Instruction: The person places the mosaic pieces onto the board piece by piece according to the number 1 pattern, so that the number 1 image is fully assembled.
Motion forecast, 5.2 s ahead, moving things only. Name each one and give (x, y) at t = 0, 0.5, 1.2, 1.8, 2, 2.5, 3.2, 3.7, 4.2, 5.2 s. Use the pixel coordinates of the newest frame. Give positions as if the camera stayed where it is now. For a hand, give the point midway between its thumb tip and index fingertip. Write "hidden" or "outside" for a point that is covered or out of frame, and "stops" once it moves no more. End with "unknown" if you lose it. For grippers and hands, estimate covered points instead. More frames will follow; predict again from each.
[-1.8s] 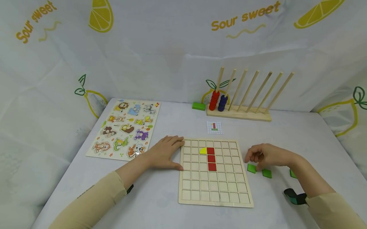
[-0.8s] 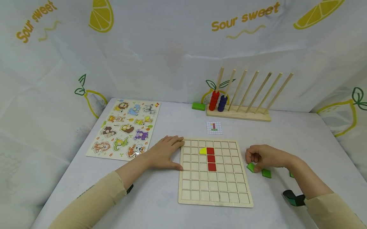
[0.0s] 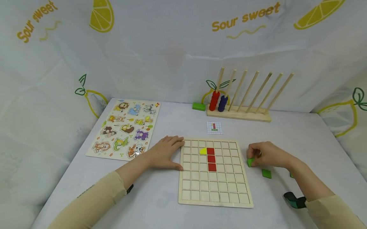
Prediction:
green square mosaic tile: (250, 162) (243, 155) (222, 159) (207, 163) (205, 168) (204, 176) stops
right hand: (256, 164) (246, 157) (226, 159) (211, 162) (209, 167) (209, 173) (209, 175) (208, 175) (212, 167) (257, 162)

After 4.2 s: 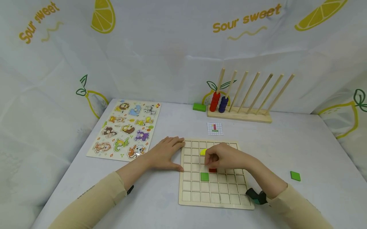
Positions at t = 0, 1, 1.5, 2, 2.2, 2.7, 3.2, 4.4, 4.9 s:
green square mosaic tile: (267, 175) (267, 175) (267, 175) (267, 175) (267, 175) (265, 172) (257, 168) (221, 168) (213, 173)
right hand: (213, 168) (258, 163) (269, 173) (272, 177) (272, 177) (270, 174) (261, 168) (225, 167) (218, 172)

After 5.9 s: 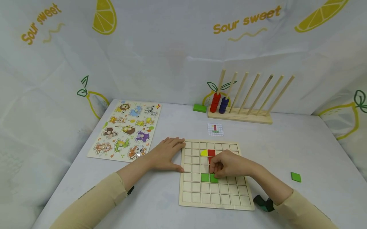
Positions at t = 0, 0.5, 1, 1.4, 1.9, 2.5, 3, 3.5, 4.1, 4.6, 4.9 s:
green square mosaic tile: (296, 177) (296, 177) (296, 177) (296, 177) (296, 177) (296, 177) (296, 177) (296, 175) (291, 170) (275, 165) (265, 164)
right hand: (219, 176) (225, 168) (251, 157) (269, 157) (291, 165) (302, 173) (302, 178) (302, 177) (296, 170) (281, 164) (271, 164)

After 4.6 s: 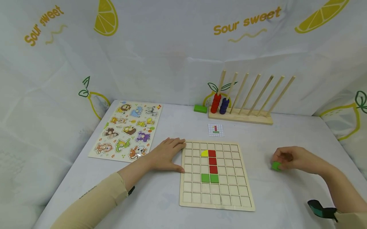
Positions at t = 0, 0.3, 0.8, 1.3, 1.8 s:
green square mosaic tile: (276, 166) (265, 165) (248, 165) (232, 171) (223, 177)
right hand: (282, 165) (271, 165) (254, 166) (236, 171) (228, 177)

